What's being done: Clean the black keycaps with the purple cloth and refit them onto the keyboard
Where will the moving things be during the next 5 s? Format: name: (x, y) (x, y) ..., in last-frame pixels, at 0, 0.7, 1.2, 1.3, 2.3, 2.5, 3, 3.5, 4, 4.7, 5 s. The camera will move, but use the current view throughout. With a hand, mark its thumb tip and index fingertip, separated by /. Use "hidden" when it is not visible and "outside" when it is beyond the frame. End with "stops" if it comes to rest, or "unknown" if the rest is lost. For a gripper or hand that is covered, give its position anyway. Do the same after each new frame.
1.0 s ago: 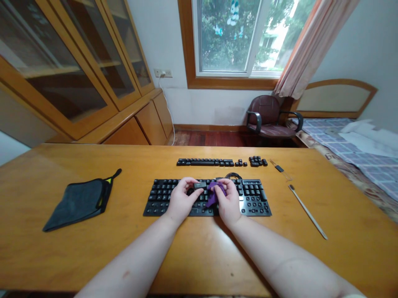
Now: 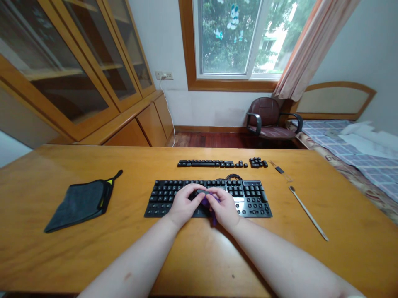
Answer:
purple cloth: (210, 209) (241, 207) (233, 218) (234, 218) (228, 208) (227, 209) (228, 207) (232, 207) (232, 207) (234, 203) (238, 204)
wide black keycap: (202, 191) (204, 193) (220, 201) (222, 201) (222, 198) (222, 198) (222, 198) (221, 200) (192, 192) stops
left hand: (203, 193)/(205, 190) (206, 193)/(210, 191) (215, 203)/(219, 199) (217, 206)/(221, 202) (217, 200)/(221, 197) (217, 200)/(220, 198) (217, 201)/(220, 199) (218, 204)/(220, 201) (220, 210)/(223, 201) (219, 209)/(222, 202) (221, 212)/(222, 193)
right hand: (207, 195)/(205, 192) (233, 188)/(232, 187) (226, 200)/(224, 200) (228, 198)/(225, 198) (226, 199)/(225, 194) (227, 199)/(225, 195) (227, 200)/(226, 198) (230, 200)/(228, 202) (230, 209)/(227, 196) (223, 217)/(226, 198) (238, 195)/(240, 186)

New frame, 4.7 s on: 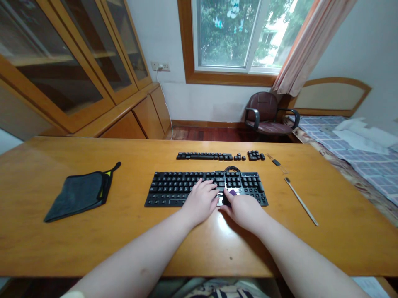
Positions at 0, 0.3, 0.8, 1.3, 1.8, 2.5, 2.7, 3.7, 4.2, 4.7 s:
purple cloth: (233, 194) (236, 194) (246, 195) (240, 191) (256, 189) (258, 170) (256, 167) (242, 183) (229, 196) (226, 201)
black keyboard: (206, 189) (206, 189) (196, 189) (177, 187) stops
left hand: (218, 199)/(221, 193) (219, 202)/(221, 184) (220, 204)/(221, 184) (217, 211)/(216, 180) (220, 202)/(217, 176) (225, 200)/(230, 192) (223, 199)/(230, 194) (223, 199)/(230, 195) (220, 192)/(221, 176) (217, 188)/(220, 181)
right hand: (222, 206)/(225, 189) (236, 185)/(239, 177) (242, 182)/(252, 194) (236, 182)/(241, 185) (249, 176)/(249, 176) (251, 153)/(253, 153) (254, 148)/(255, 150) (247, 153)/(248, 154) (222, 172)/(223, 172) (218, 183)/(220, 184)

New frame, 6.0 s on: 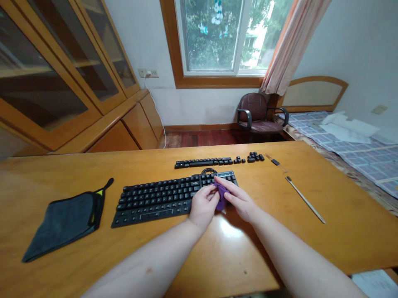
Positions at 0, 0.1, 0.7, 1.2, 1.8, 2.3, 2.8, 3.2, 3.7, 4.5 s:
purple cloth: (221, 199) (221, 199) (232, 188) (229, 195) (224, 204) (231, 183) (233, 187) (229, 195) (221, 199) (223, 200)
right hand: (226, 194)/(218, 181) (225, 193)/(218, 180) (227, 185)/(230, 182) (233, 181)/(228, 184) (228, 186)/(228, 185) (242, 179)/(240, 182) (243, 175)/(244, 181) (233, 183)/(230, 186) (224, 194)/(222, 185) (225, 191)/(224, 188)

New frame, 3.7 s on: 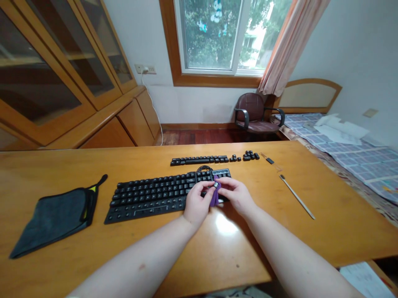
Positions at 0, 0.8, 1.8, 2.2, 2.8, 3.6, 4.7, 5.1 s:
purple cloth: (215, 195) (217, 196) (218, 192) (216, 194) (218, 195) (218, 192) (223, 189) (227, 195)
right hand: (218, 190)/(217, 181) (219, 187)/(218, 185) (219, 185)/(219, 181) (218, 188)/(217, 185) (219, 186)/(218, 185) (215, 193)/(215, 182) (225, 181)/(222, 182) (229, 182)/(226, 179)

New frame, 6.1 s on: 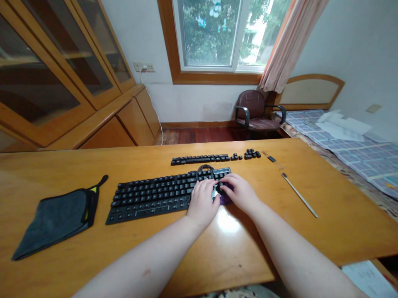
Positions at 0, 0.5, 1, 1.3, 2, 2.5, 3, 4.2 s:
purple cloth: (226, 201) (225, 202) (225, 203) (225, 203) (237, 199) (249, 194) (258, 164) hidden
left hand: (216, 194)/(219, 182) (217, 196)/(219, 187) (218, 197)/(219, 186) (218, 198)/(220, 187) (219, 200)/(220, 189) (224, 202)/(228, 191) (222, 201)/(226, 192) (220, 199)/(225, 191)
right hand: (222, 186)/(219, 182) (221, 187)/(217, 185) (221, 187)/(217, 183) (222, 188)/(220, 190) (222, 189)/(221, 192) (252, 170)/(250, 167) (252, 145)/(252, 145) (248, 150)/(249, 151)

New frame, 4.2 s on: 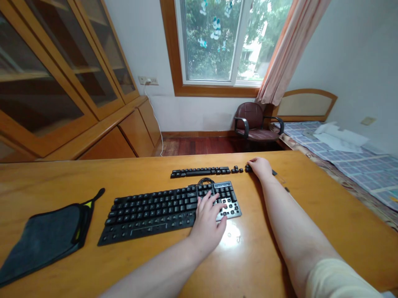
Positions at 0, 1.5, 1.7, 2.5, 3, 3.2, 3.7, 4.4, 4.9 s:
purple cloth: hidden (232, 253) (231, 231) (223, 220) (221, 227) (224, 226) (227, 223) (224, 222) (223, 222)
left hand: (221, 217)/(226, 208) (223, 213)/(227, 205) (222, 210)/(224, 201) (219, 207)/(218, 199) (219, 210)/(220, 203) (219, 210)/(221, 202) (220, 210)/(221, 201) (219, 208)/(220, 199) (217, 206)/(219, 196)
right hand: (248, 163)/(250, 163) (225, 205)/(223, 207) (235, 201)/(231, 198) (228, 201)/(224, 196) (224, 210)/(223, 205) (224, 207)/(223, 205) (225, 206)/(225, 206) (224, 206)/(225, 199) (224, 205)/(222, 197)

